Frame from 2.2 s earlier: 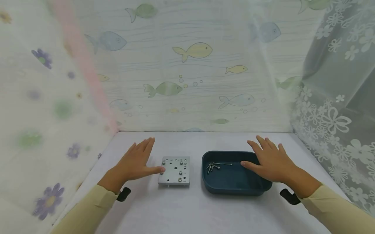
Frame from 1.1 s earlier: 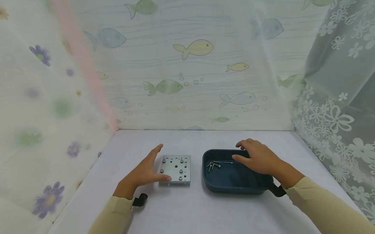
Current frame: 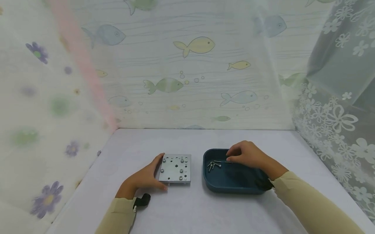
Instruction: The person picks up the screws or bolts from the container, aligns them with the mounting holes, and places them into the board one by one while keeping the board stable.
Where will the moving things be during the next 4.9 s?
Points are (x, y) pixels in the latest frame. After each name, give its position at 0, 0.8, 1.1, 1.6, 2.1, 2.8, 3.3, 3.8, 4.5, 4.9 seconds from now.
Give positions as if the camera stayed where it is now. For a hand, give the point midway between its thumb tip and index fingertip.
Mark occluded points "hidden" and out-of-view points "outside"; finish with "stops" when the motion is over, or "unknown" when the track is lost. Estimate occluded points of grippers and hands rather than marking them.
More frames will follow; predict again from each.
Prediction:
long silver bolt: (217, 164) (217, 164) (217, 164) (217, 164) (217, 165) (217, 163) (218, 162) (219, 159) (221, 147) (219, 145)
right hand: (225, 158) (221, 160) (220, 162) (219, 165) (218, 167) (220, 164) (220, 162) (222, 157) (224, 147) (222, 144)

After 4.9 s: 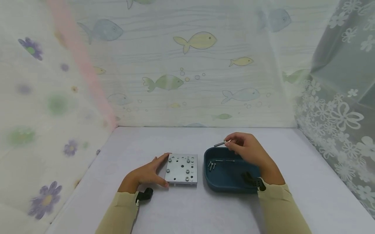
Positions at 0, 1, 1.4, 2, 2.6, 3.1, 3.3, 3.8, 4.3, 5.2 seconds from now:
long silver bolt: (220, 144) (205, 152) (201, 155) (194, 157) (190, 160) (187, 165) (186, 165) (185, 166) stops
right hand: (224, 143) (208, 149) (203, 152) (197, 155) (191, 158) (187, 161) (187, 162) (185, 163) (183, 164) (180, 167)

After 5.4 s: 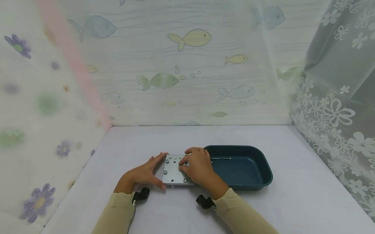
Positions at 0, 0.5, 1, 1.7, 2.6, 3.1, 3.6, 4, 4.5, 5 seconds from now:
right hand: (177, 166) (178, 165) (180, 162) (190, 160) (204, 157) (208, 156) (209, 159) (208, 163) stops

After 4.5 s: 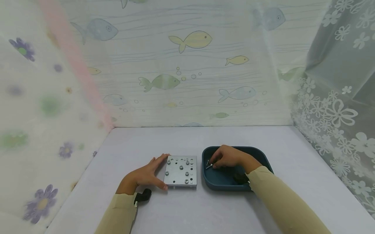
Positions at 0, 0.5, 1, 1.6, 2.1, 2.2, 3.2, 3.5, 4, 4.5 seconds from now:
shorter silver bolt: (209, 166) (210, 166) (210, 167) (211, 166) (214, 163) (214, 162) (210, 152) (208, 151) (205, 155) (201, 160)
right hand: (210, 165) (210, 166) (211, 166) (213, 164) (215, 161) (215, 160) (211, 151) (209, 150) (205, 154) (200, 159)

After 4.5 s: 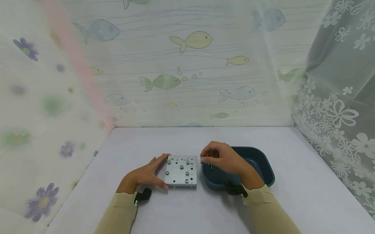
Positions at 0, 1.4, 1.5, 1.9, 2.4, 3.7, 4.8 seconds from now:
shorter silver bolt: (202, 159) (191, 175) stops
right hand: (200, 159) (189, 173) (188, 174) (188, 175) (187, 175) (189, 177) (189, 179)

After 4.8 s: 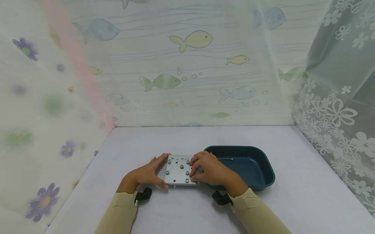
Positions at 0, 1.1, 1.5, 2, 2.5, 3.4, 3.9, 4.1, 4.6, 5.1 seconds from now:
right hand: (190, 179) (190, 179) (191, 175) (195, 164) (202, 155) (211, 153) (213, 158) (213, 159) (213, 161) (215, 163)

